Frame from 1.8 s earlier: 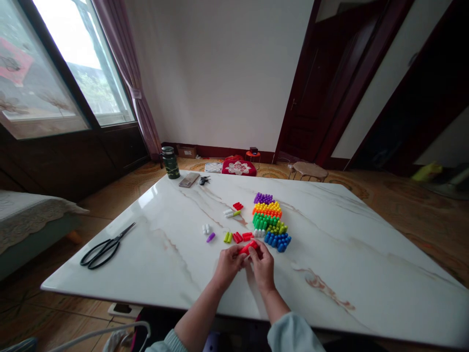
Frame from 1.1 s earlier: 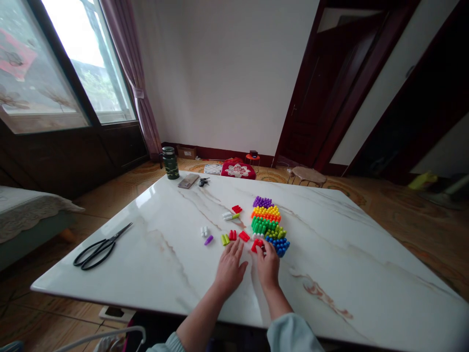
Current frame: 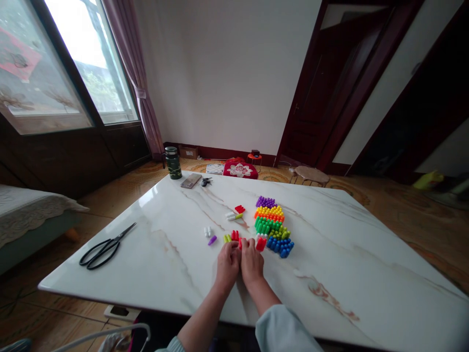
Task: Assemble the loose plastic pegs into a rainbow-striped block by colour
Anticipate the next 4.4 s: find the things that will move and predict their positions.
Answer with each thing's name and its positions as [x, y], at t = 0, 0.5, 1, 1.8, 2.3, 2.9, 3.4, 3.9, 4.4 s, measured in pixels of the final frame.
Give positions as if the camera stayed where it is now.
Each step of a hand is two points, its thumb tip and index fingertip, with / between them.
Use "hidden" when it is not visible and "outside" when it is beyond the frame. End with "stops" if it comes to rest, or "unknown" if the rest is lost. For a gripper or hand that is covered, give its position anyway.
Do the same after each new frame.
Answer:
small red peg piece: [240, 243] [249, 253] [257, 263] [269, 249] stops
short red peg row: [234, 236] [234, 236] [234, 236] [234, 236] [234, 236] [237, 234] [250, 246] [263, 260] [260, 253]
left hand: [235, 250]/[240, 246] [233, 253]/[240, 249] [236, 253]/[243, 253] [236, 254]/[243, 254] [235, 255]/[243, 255] [235, 252]/[242, 240] [242, 251]/[249, 247] [252, 254]/[252, 252] [243, 210]/[244, 206]
right hand: [246, 247]/[240, 243] [244, 253]/[239, 241] [258, 264]/[255, 265] [273, 250]/[272, 246] [283, 254]/[288, 250] [262, 265]/[259, 268] [258, 267]/[255, 254] [255, 268]/[251, 269] [255, 271]/[252, 269]

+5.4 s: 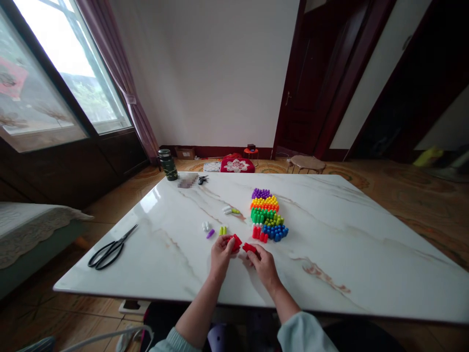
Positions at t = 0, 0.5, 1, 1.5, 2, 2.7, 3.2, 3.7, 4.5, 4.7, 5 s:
short red peg row: [250, 248] [250, 247] [249, 249] [249, 251] [272, 243] [279, 240] [291, 240] [287, 239] stops
flat red peg piece: [236, 242] [240, 243] [242, 243] [243, 246] [267, 240] [273, 237] [284, 238] stops
left hand: [236, 238]/[234, 239] [236, 238]/[231, 240] [239, 241]/[237, 238] [243, 245]/[245, 245] [242, 244]/[243, 237] [242, 242]/[244, 245] [242, 242]/[244, 246] [242, 243]/[244, 247] [237, 243]/[241, 242] [226, 240]/[223, 227] [227, 235]/[214, 218]
right hand: [248, 249]/[246, 247] [249, 249]/[246, 246] [247, 250]/[243, 252] [249, 252]/[246, 254] [269, 247]/[271, 242] [276, 241]/[279, 237] [289, 242]/[291, 238] [309, 241]/[312, 236] [289, 246]/[292, 242] [270, 255]/[268, 251] [264, 257]/[260, 255]

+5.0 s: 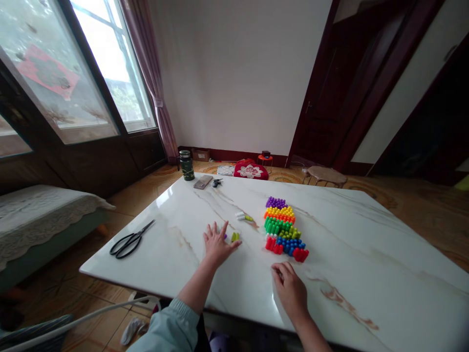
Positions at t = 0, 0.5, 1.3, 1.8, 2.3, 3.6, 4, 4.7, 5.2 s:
lime green peg pair: [235, 237] [235, 237] [240, 239] [243, 241] [250, 246] [267, 254] [268, 253] [310, 225] [305, 214]
lime green peg piece: [248, 217] [248, 217] [243, 222] [241, 238] [246, 241] [259, 254] [260, 252] [300, 224] [300, 218]
left hand: [240, 242]/[227, 223] [245, 237]/[243, 224] [242, 224]/[244, 223] [238, 243]/[245, 241] [243, 245]/[247, 243] [243, 239]/[249, 236] [257, 254]/[259, 255] [255, 249]/[257, 255] [255, 250]/[256, 254]
right hand: [277, 270]/[273, 268] [277, 271]/[271, 270] [277, 271]/[270, 270] [276, 271]/[271, 270] [263, 260]/[264, 245] [268, 253]/[264, 248] [270, 251]/[266, 247] [308, 229]/[306, 223] [307, 215]/[304, 212]

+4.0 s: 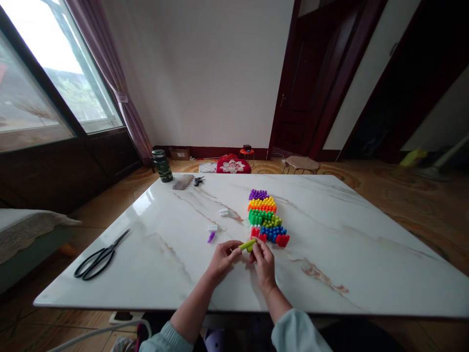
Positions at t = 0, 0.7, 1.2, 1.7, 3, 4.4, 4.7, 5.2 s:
lime green peg pair: [251, 245] [287, 213] [284, 203] [284, 219] [256, 236] [281, 223] stops
lime green peg piece: [245, 245] [279, 213] [279, 207] [279, 222] [250, 240] [237, 240] [238, 240] [240, 246]
right hand: [254, 243]/[251, 239] [287, 216]/[285, 211] [285, 203]/[283, 200] [287, 219]/[282, 216] [262, 232]/[260, 230] [284, 221]/[280, 221] [287, 219]/[283, 218] [243, 247]/[238, 241]

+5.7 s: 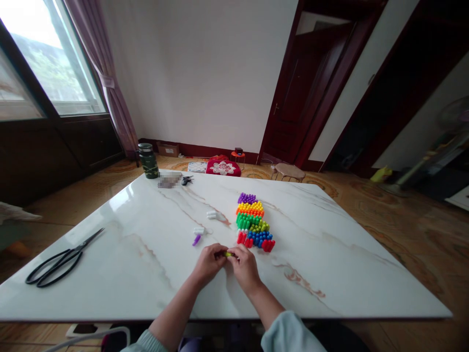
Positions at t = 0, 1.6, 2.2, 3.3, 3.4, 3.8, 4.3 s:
lime green peg piece: [229, 254] hidden [272, 232] stops
white peg pair: [199, 231] [199, 231] hidden [221, 244] [221, 244] [224, 243] [228, 250]
white peg piece: [212, 215] [212, 215] [210, 215] [225, 237] [225, 236] [228, 236] [233, 243]
left hand: [223, 258]/[230, 254] [221, 248]/[225, 248] [207, 221]/[211, 218] [220, 236]/[222, 229] [221, 235]/[223, 228] [225, 239]/[226, 228] [230, 247]/[233, 233]

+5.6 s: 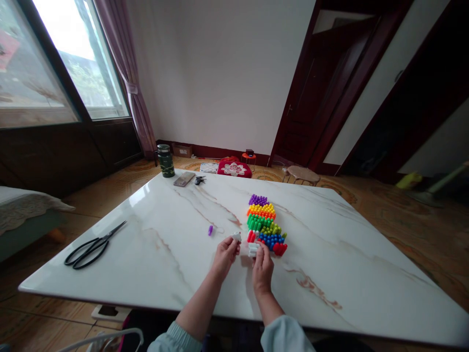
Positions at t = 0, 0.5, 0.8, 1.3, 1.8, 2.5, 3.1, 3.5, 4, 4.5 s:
white peg pair: [235, 238] [248, 254] [248, 250] [247, 247] [239, 242] [247, 247] [246, 251] [247, 252] [241, 252] [255, 224]
white peg piece: [253, 249] [257, 251] [257, 249] [255, 248] [250, 249] [253, 247] [248, 251] [248, 252] [243, 249] [257, 222]
short white peg row: [255, 233] [255, 233] [255, 233] [255, 233] [255, 233] [255, 233] [255, 233] [253, 231] [234, 235] [231, 241]
left hand: [239, 240]/[241, 239] [247, 251]/[244, 260] [247, 246]/[245, 256] [245, 242]/[244, 252] [240, 242]/[239, 240] [247, 246]/[250, 241] [238, 229]/[242, 233] [247, 236]/[251, 229] [231, 238]/[232, 236] [229, 244]/[232, 241]
right hand: [261, 248]/[256, 242] [266, 248]/[261, 243] [266, 249]/[261, 243] [263, 248]/[260, 242] [258, 246]/[254, 243] [258, 247]/[256, 240] [245, 251]/[243, 244] [244, 251]/[243, 247] [243, 252]/[243, 245] [260, 224]/[257, 221]

